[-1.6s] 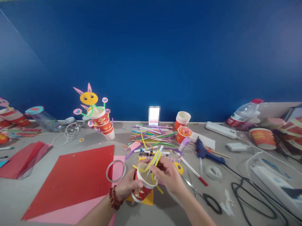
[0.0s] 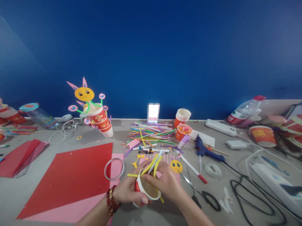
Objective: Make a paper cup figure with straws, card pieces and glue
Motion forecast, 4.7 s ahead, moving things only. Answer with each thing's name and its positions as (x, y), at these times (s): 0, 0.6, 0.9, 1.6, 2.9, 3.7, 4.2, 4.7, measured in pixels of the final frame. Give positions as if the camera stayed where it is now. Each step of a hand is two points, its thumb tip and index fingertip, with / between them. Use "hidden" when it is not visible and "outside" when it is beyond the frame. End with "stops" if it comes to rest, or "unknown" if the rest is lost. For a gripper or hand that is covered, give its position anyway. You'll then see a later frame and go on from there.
red paper cup with yellow straw arms: (146, 188) (142, 186) (136, 175) (136, 175) (133, 175) (135, 176) (137, 176) (141, 170)
left hand: (146, 205)/(155, 164) (141, 193)/(152, 165) (133, 180)/(142, 168) (132, 181)/(142, 167) (129, 185)/(138, 155) (132, 183)/(138, 154) (135, 181)/(142, 159) unknown
right hand: (142, 175)/(141, 174) (152, 166)/(149, 166) (151, 177)/(153, 174) (154, 175)/(152, 173) (156, 171)/(153, 172) (153, 176)/(146, 168) (155, 174)/(148, 172) (155, 170)/(151, 173)

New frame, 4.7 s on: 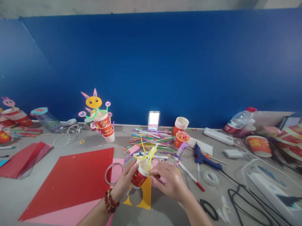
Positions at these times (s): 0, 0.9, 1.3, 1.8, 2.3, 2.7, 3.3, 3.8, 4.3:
red paper cup with yellow straw arms: (141, 173) (143, 167) (145, 163) stops
blue hot glue gun: (201, 158) (201, 158) (201, 158) (201, 158) (201, 158) (201, 158) (201, 158) (200, 155) (209, 151)
right hand: (154, 174)/(150, 176) (155, 172)/(151, 172) (155, 171)/(152, 172) (156, 170)/(153, 170) (154, 171)/(151, 171) (154, 174)/(152, 172) (200, 164)/(196, 159) (206, 161)/(202, 154) (211, 155)/(207, 152)

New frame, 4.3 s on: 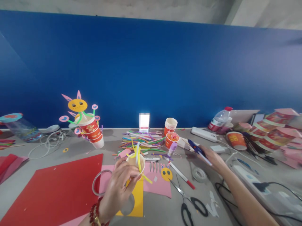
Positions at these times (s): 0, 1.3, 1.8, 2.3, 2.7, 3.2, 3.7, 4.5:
blue hot glue gun: (197, 149) (177, 182) (175, 183) (173, 184) (172, 184) (173, 184) (183, 165) (189, 153)
left hand: (137, 173)/(140, 180) (138, 176)/(142, 181) (140, 179)/(144, 184) (139, 180)/(144, 185) (139, 179)/(144, 184) (139, 178)/(144, 184) (135, 177)/(140, 180) (135, 178)/(140, 183)
right hand: (198, 153)/(195, 150) (174, 189)/(173, 175) unknown

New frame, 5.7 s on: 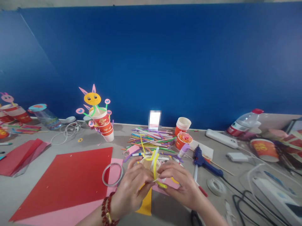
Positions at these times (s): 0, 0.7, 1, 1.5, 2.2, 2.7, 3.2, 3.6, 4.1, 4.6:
red paper cup with yellow straw arms: (151, 167) (151, 170) (153, 170) (154, 171) (154, 171) (154, 172) (154, 172) (153, 172) (153, 172) (153, 176)
left hand: (150, 180)/(155, 186) (151, 182)/(155, 187) (150, 181)/(157, 185) (152, 182)/(157, 187) (151, 184)/(158, 187) (154, 188)/(157, 188) (153, 190)/(156, 187) stops
right hand: (161, 183)/(160, 180) (162, 182)/(159, 184) (163, 180)/(159, 184) (162, 182)/(160, 186) (163, 183)/(161, 187) (162, 183)/(162, 188) (163, 186)/(161, 188) (163, 187)/(163, 191) (164, 189)/(163, 192) (166, 190)/(166, 185)

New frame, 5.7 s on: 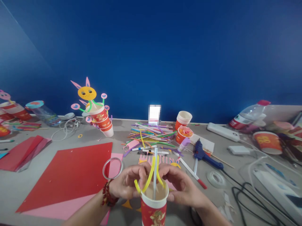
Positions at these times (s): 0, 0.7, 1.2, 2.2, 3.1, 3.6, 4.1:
red paper cup with yellow straw arms: (154, 205) (144, 201) (139, 199) (140, 205) (140, 205) (141, 207) (143, 208)
left hand: (143, 199)/(138, 188) (133, 186)/(131, 177) (130, 174)/(130, 171) (130, 185)/(129, 179) (129, 185)/(130, 181) (128, 184)/(128, 180) (128, 187)/(129, 182)
right hand: (169, 201)/(159, 182) (160, 199)/(156, 174) (159, 195)/(156, 183) (165, 225)/(154, 188) (162, 215)/(159, 185) (159, 204)/(160, 194) (163, 200)/(164, 189)

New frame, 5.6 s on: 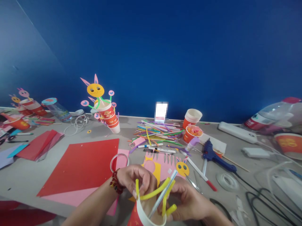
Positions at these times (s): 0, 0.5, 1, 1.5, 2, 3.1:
red paper cup with yellow straw arms: (146, 213) (146, 207) (146, 189) (152, 163) (153, 164) (151, 161)
left hand: (137, 197)/(139, 191) (139, 190)/(139, 185) (145, 174)/(150, 166) (148, 165)/(153, 150) (159, 176)/(149, 149) (160, 173)/(143, 146)
right hand: (163, 222)/(162, 214) (165, 216)/(163, 206) (163, 201)/(163, 197) (163, 175)/(163, 171) (161, 178)/(162, 175) (165, 177)/(163, 172)

